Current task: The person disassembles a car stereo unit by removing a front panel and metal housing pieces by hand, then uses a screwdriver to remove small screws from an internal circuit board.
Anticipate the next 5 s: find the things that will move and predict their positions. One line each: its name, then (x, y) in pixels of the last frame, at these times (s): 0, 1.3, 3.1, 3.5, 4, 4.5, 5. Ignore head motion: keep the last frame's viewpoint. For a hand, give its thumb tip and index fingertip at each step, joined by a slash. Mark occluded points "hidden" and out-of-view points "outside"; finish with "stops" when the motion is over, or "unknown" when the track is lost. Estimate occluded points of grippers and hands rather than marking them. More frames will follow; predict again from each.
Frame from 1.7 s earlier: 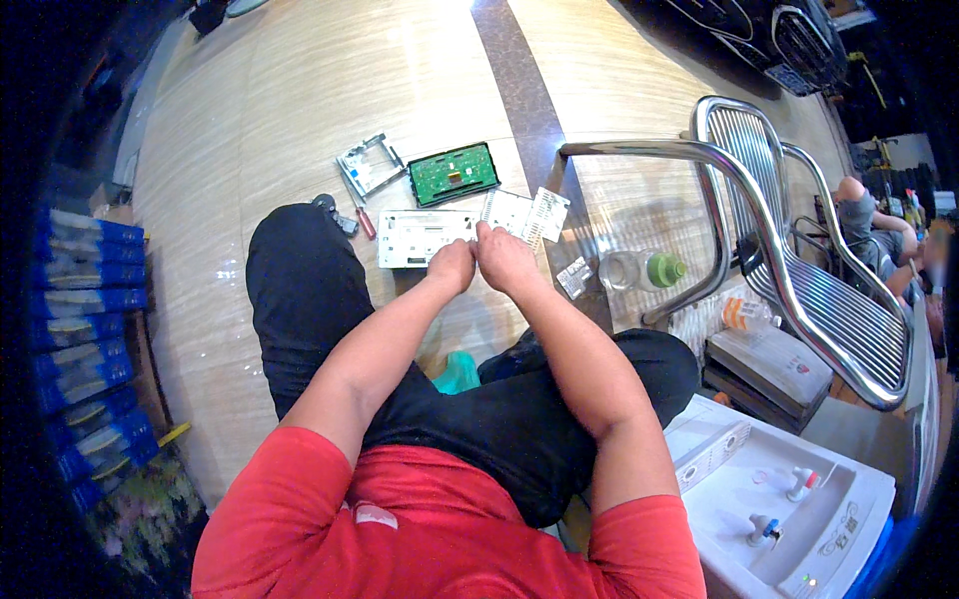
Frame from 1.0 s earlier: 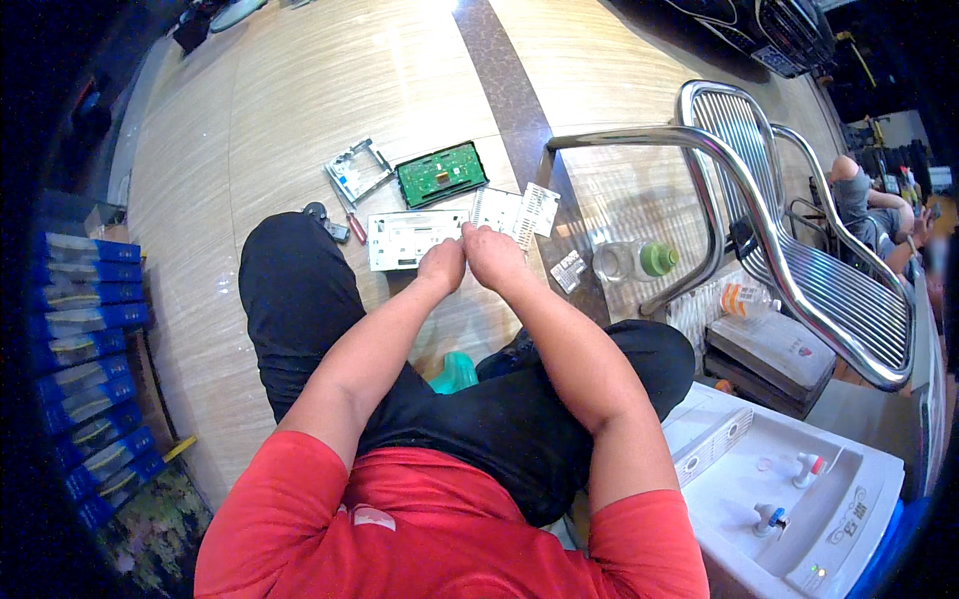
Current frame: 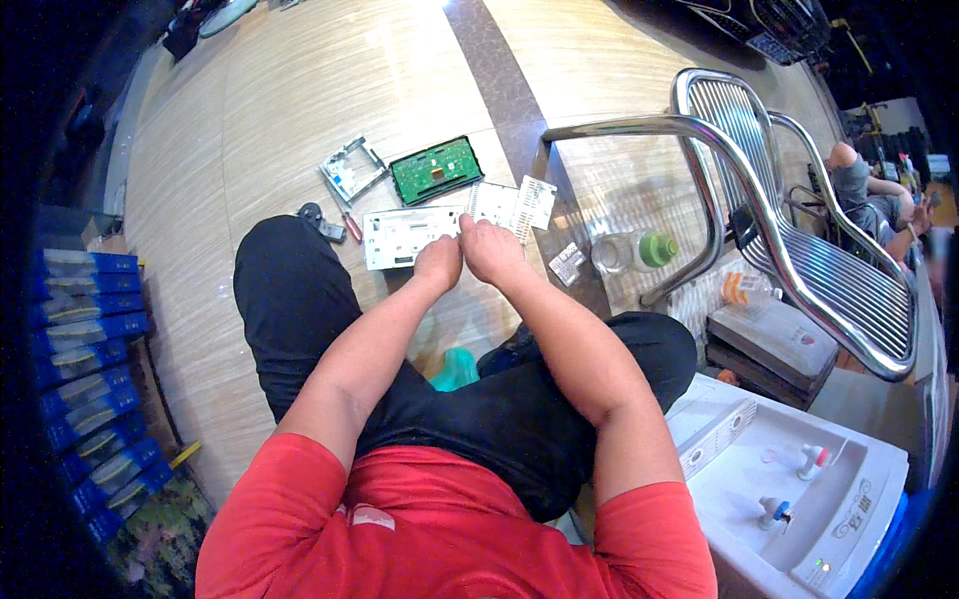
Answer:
screwdriver with green and black handle: hidden hidden (651, 152) (653, 153) (659, 155) (534, 209) (438, 258)
left hand: (456, 248)/(449, 252) (455, 247)/(449, 251) (451, 249)/(450, 248) (448, 248)/(446, 247) (450, 234)/(442, 235) (442, 205)/(444, 217) (421, 249)/(433, 257)
right hand: (468, 241)/(467, 229) (461, 242)/(456, 230) (666, 130)/(668, 121) (665, 130)/(665, 122) (666, 141)/(677, 126) (552, 175)/(534, 159) (431, 263)/(432, 250)

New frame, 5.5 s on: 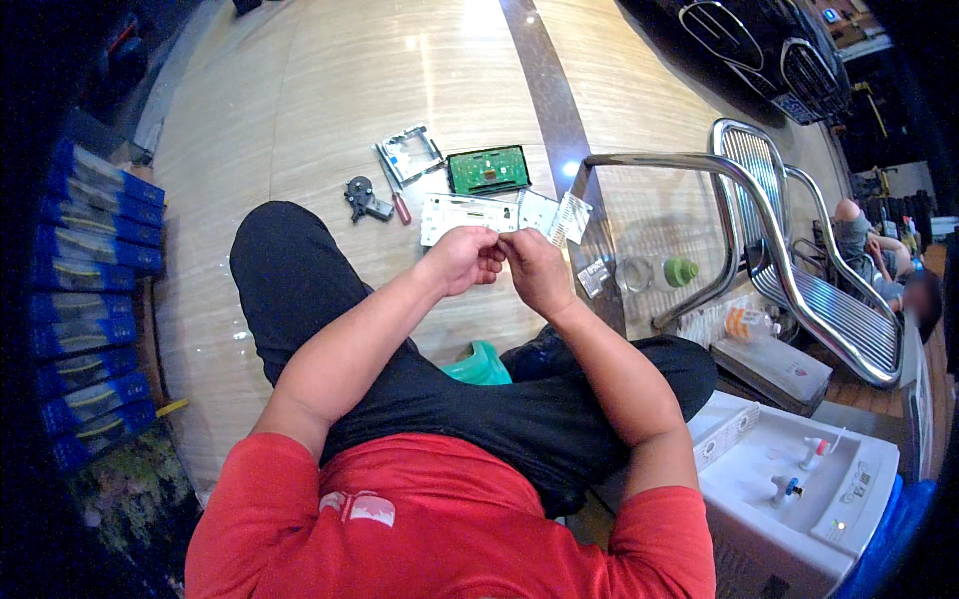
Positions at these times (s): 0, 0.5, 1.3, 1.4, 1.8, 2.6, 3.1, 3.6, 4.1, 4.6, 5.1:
screwdriver with green and black handle: (503, 241) hidden hidden hidden hidden (558, 192) (534, 188) (528, 193) (527, 194) (520, 197) (519, 197)
left hand: (495, 234)/(502, 243) (463, 147)/(467, 153) (474, 181)/(468, 172) (470, 187)/(466, 176) (463, 199)/(460, 186) (450, 239)/(444, 227) (439, 262)/(443, 240) (436, 269)/(440, 242) (442, 247)/(446, 213) (438, 245)/(464, 208) (437, 254)/(465, 209)
right hand: (504, 247)/(504, 241) (528, 250)/(532, 253) (509, 277)/(509, 281) (517, 269)/(517, 274) (519, 267)/(520, 271) (571, 171)/(569, 174) (534, 193)/(542, 192) (528, 191)/(537, 196) (529, 192)/(536, 198) (522, 195)/(529, 201) (520, 194)/(527, 197)

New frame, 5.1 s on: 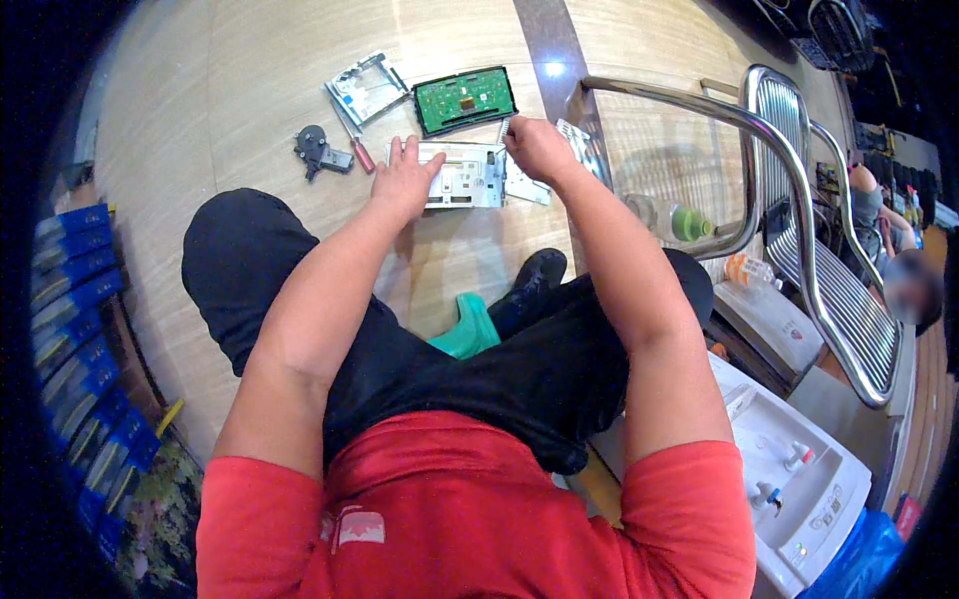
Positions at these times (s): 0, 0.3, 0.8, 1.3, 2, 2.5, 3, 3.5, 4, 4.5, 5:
screwdriver with green and black handle: (506, 138) (504, 139) (499, 128) (478, 132) hidden hidden hidden hidden hidden hidden hidden
left hand: (411, 209)/(440, 152) (414, 191)/(441, 157) (414, 212)/(438, 155) (443, 141)/(442, 134) (478, 153)/(489, 144) stops

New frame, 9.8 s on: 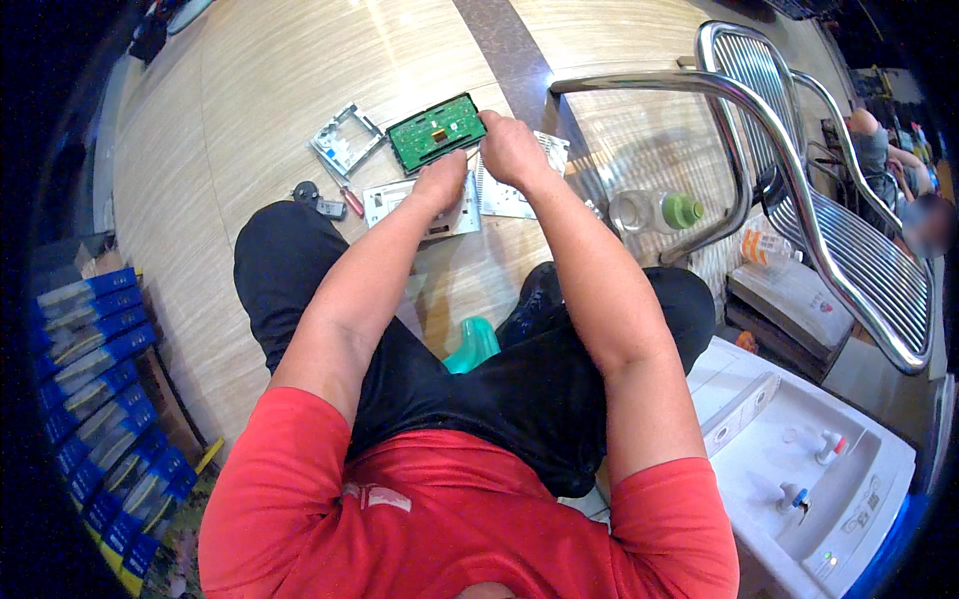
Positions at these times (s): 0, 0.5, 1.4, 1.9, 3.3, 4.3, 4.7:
screwdriver with green and black handle: (478, 148) (459, 85) (445, 231) (454, 220) hidden (468, 204) (441, 209)
left hand: (460, 169)/(459, 168) (417, 105)/(422, 108) (416, 232)/(429, 239) (429, 215)/(447, 221) (414, 213)/(412, 205) (385, 199)/(389, 198) (409, 268)/(415, 227)
right hand: (491, 135)/(486, 118) (451, 82)/(463, 83) (422, 248)/(425, 235) (436, 228)/(445, 221) (510, 218)/(515, 220) (464, 200)/(474, 194) (441, 216)/(448, 210)

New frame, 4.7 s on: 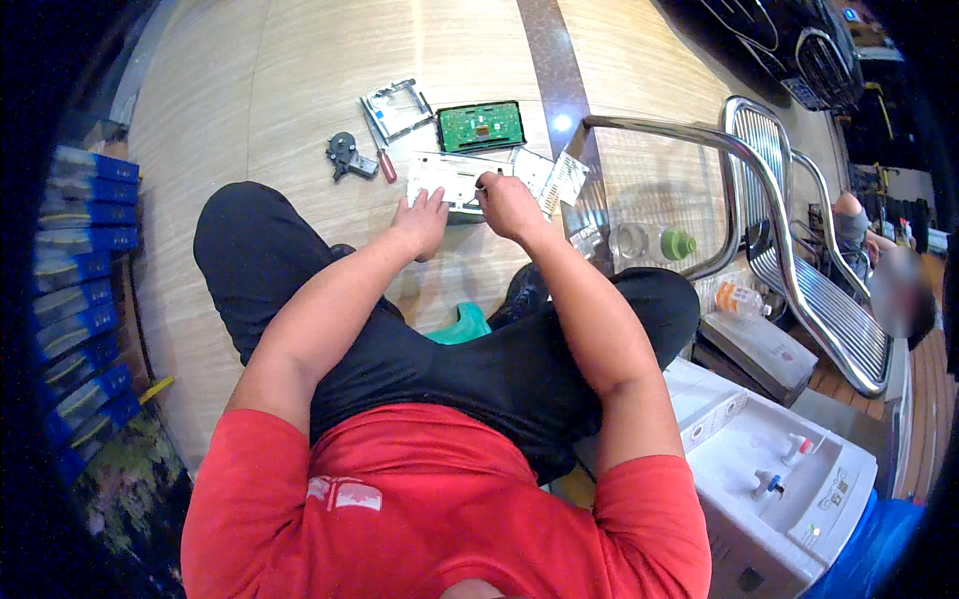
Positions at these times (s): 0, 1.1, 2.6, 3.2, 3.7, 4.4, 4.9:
screwdriver with green and black handle: (479, 187) (474, 193) (467, 202) hidden hidden hidden hidden
left hand: (428, 237)/(442, 202) (435, 246)/(443, 204) (426, 249)/(446, 207) (448, 211)/(450, 213) stops

